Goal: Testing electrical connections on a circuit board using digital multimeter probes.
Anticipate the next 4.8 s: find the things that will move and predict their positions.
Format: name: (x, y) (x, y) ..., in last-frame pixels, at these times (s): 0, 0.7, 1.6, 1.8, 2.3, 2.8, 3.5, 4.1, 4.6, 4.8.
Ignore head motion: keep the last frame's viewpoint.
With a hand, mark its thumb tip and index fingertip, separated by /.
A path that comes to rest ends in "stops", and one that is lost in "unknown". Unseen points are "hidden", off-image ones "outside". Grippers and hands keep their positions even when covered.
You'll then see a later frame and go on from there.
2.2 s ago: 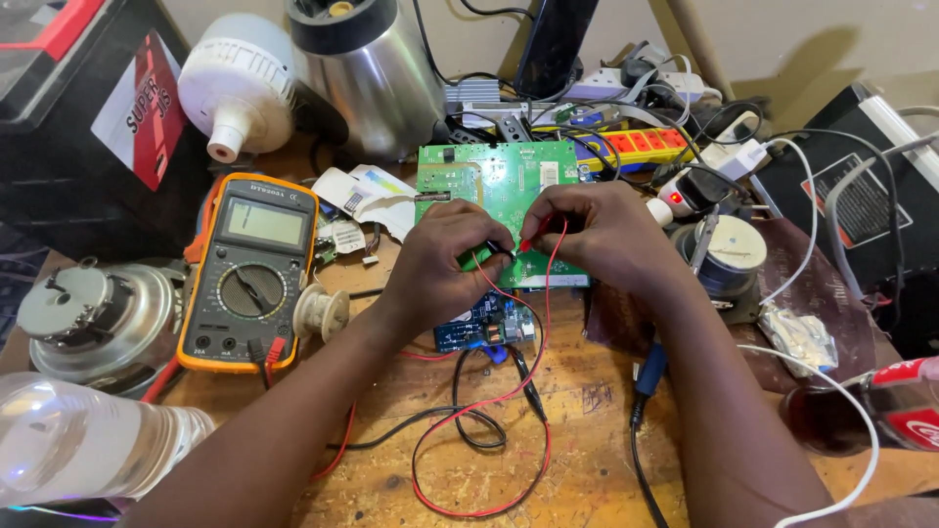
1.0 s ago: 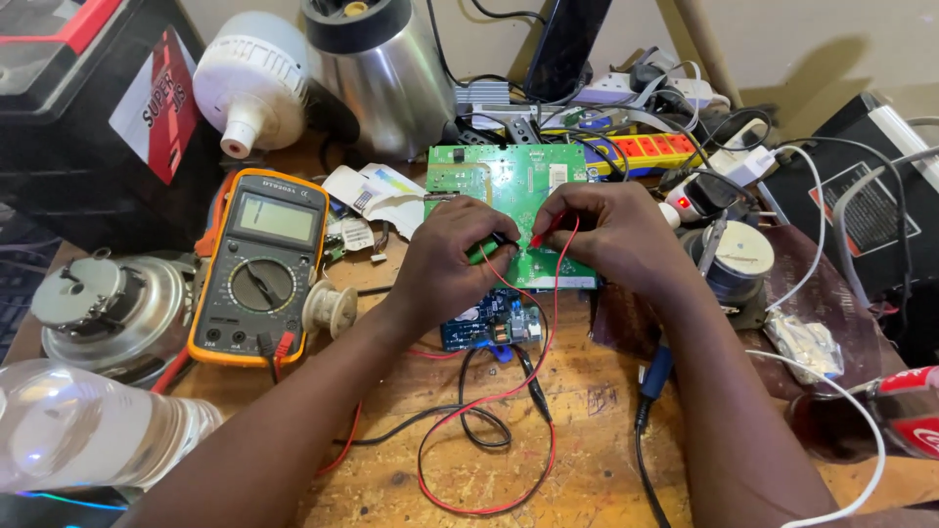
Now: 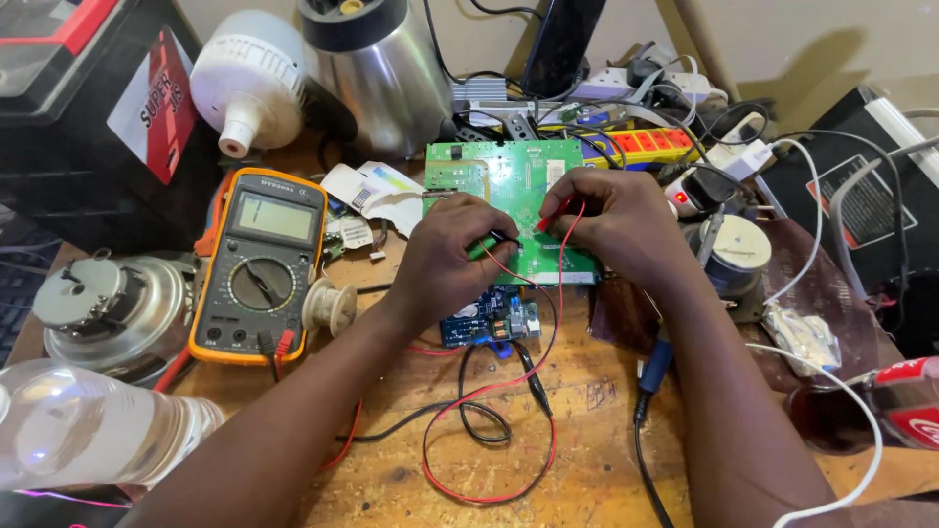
green circuit board: (508, 205) (508, 205) (508, 205) (508, 205) (508, 205) (508, 205) (504, 189) (529, 164) (512, 206) (511, 208)
red multimeter probe: (546, 221) (546, 224) (542, 229) (543, 228) (582, 191) (616, 205) (624, 173) (667, 135) (612, 188) (619, 187)
black multimeter probe: (502, 236) (507, 230) (505, 231) (506, 231) (506, 233) (421, 201) (432, 173) (412, 164) (442, 211) (444, 219)
left hand: (515, 244)/(516, 236) (516, 236)/(522, 225) (515, 237)/(521, 228) (516, 234)/(520, 228) (517, 236)/(521, 229) (412, 189)/(418, 197) (432, 186)/(428, 163) (429, 182)/(442, 141) (421, 226)/(467, 215) (413, 230)/(451, 203)
right hand: (550, 228)/(542, 213) (546, 230)/(543, 216) (550, 236)/(544, 219) (551, 234)/(545, 219) (579, 187)/(580, 178) (603, 201)/(598, 181) (603, 175)/(617, 137) (681, 137)/(665, 108) (598, 193)/(594, 164) (604, 196)/(591, 174)

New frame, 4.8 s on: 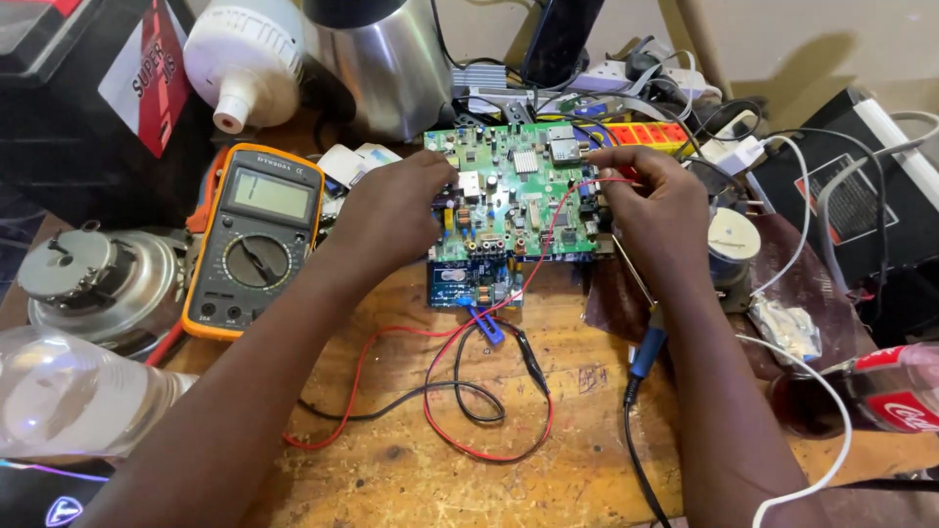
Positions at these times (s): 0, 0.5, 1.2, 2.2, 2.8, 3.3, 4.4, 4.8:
green circuit board: (512, 191) (501, 188) (525, 177) (534, 177) (531, 178) (511, 183) (508, 206) (518, 205)
red multimeter probe: (619, 173) (517, 211) (545, 192) (627, 183) (620, 173) (611, 172) (605, 198) (591, 178)
black multimeter probe: (445, 200) (453, 221) (466, 257) (488, 202) (494, 217) (498, 219) (432, 174) (510, 202)
left hand: (413, 211)/(451, 186) (417, 199)/(417, 201) (451, 245)/(471, 268) (508, 213)/(512, 193) (503, 224)/(515, 210) (504, 228)/(516, 210) (435, 189)/(445, 170) (519, 213)/(526, 197)
right hand: (604, 182)/(593, 160) (524, 262)/(511, 231) (531, 238)/(532, 210) (611, 174)/(598, 153) (591, 201)/(602, 146) (590, 192)/(596, 148) (583, 185)/(582, 182) (583, 188)/(582, 165)

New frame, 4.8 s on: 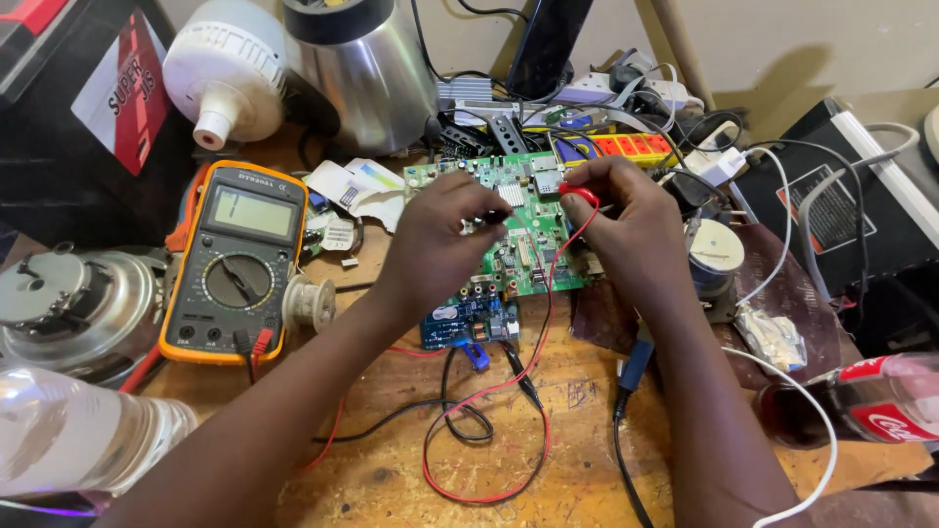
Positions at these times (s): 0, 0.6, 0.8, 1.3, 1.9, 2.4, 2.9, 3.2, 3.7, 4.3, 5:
red multimeter probe: (575, 192) (580, 213) (569, 218) (583, 190) (577, 204) (574, 210) stops
black multimeter probe: (494, 217) (519, 216) (520, 217) (521, 213) (535, 215) (539, 221) stops
left hand: (504, 228)/(510, 212) (531, 228)/(538, 213) (531, 227)/(538, 213) (531, 224)/(541, 206) (536, 221)/(555, 208) (537, 225)/(555, 212) stops
right hand: (567, 202)/(566, 179) (563, 222)/(575, 204) (569, 225)/(577, 205) (574, 197)/(577, 179) (577, 192)/(572, 185) (569, 203)/(569, 194) stops

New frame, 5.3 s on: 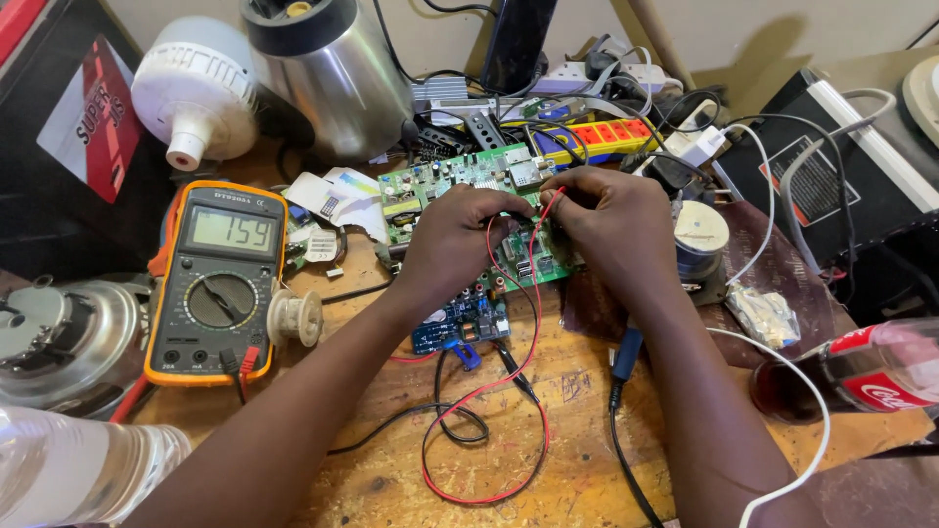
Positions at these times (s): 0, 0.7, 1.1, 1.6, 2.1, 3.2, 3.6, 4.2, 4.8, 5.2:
black multimeter probe: (518, 219) (518, 218) (519, 219) (520, 220) (519, 221) (519, 221) (519, 221) (519, 220) (517, 220) (506, 192)
left hand: (510, 222)/(531, 208) (509, 223)/(532, 210) (510, 221)/(533, 207) (511, 222)/(532, 213) (512, 223)/(536, 212) (515, 223)/(536, 210) (514, 222)/(534, 211) (515, 226)/(534, 213) (517, 228)/(536, 215) (512, 200)/(527, 183)
right hand: (548, 187)/(545, 178) (545, 190)/(542, 183) (545, 191)/(542, 183) (548, 193)/(544, 186) (551, 199)/(546, 193) (550, 200)/(547, 193) (551, 205)/(546, 198) (553, 202)/(548, 190) (546, 206)/(543, 193) (548, 185)/(542, 171)

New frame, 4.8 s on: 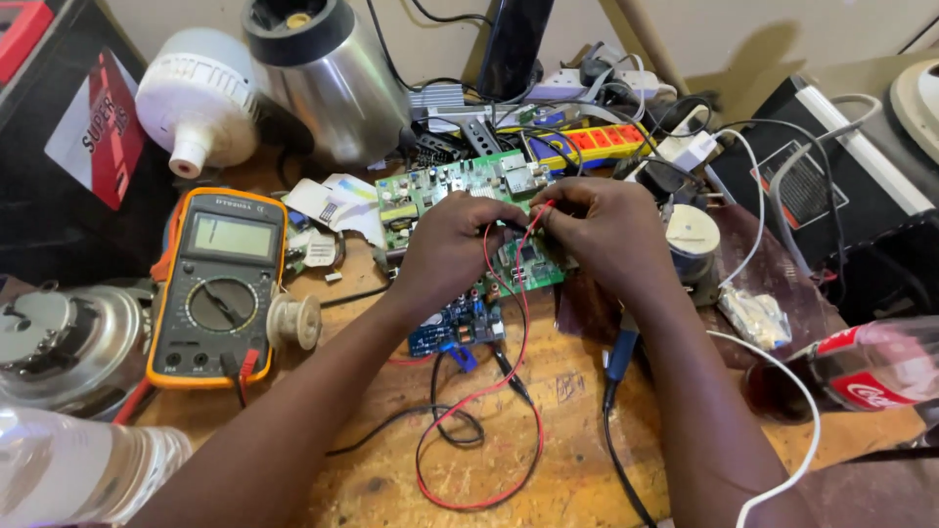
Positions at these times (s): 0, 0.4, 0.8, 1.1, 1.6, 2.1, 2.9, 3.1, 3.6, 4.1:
green circuit board: (468, 224) (468, 224) (468, 224) (468, 224) (470, 233) (469, 228) (471, 178) (483, 156) (488, 160) (485, 151)
red multimeter probe: (540, 214) (541, 196) (483, 214) (390, 276) (385, 298) (379, 321) stops
black multimeter probe: (512, 226) (500, 199) (453, 210) (363, 279) (359, 333) (374, 346) stops
left hand: (510, 234)/(529, 221) (505, 207)/(520, 190) (485, 227)/(481, 197) (378, 291)/(400, 259) (407, 362)/(382, 301) (417, 255)/(391, 231) (426, 224)/(408, 160) (422, 211)/(410, 146) (438, 206)/(431, 178) (438, 214)/(427, 181)
right hand: (539, 212)/(536, 200) (541, 192)/(534, 178) (518, 219)/(514, 178) (557, 184)/(539, 127) (560, 190)/(551, 162) (539, 213)/(553, 185) (551, 185)/(577, 126) (550, 191)/(553, 158) (546, 184)/(559, 165) (542, 195)/(546, 165)

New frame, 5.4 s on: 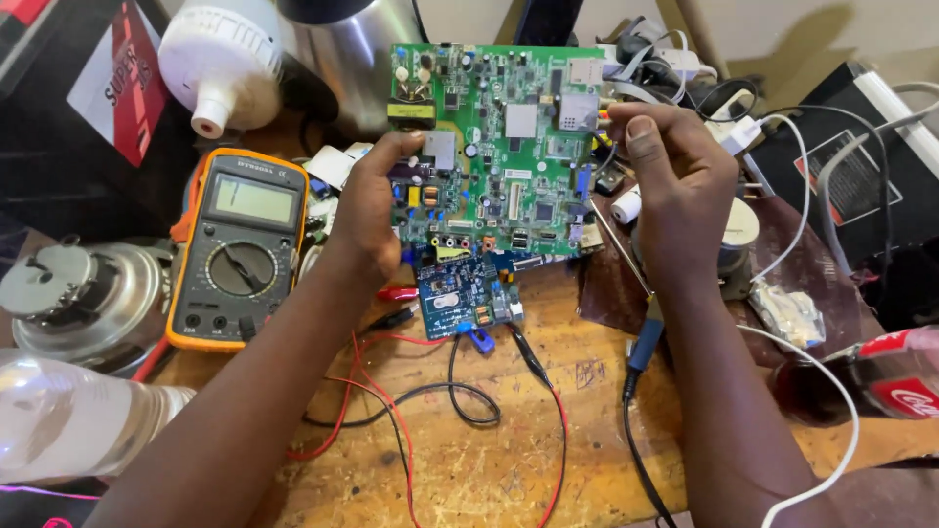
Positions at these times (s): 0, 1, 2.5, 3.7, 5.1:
green circuit board: (494, 153) (478, 132) (514, 119) (520, 116) (524, 116)
left hand: (425, 138)/(433, 148) (391, 123)/(404, 136) (469, 180)/(443, 122) (467, 205)/(447, 115) (461, 208)/(448, 111)
right hand: (639, 112)/(613, 105) (628, 122)/(597, 137) (532, 179)/(605, 124) (526, 177)/(604, 119) (537, 174)/(605, 122)

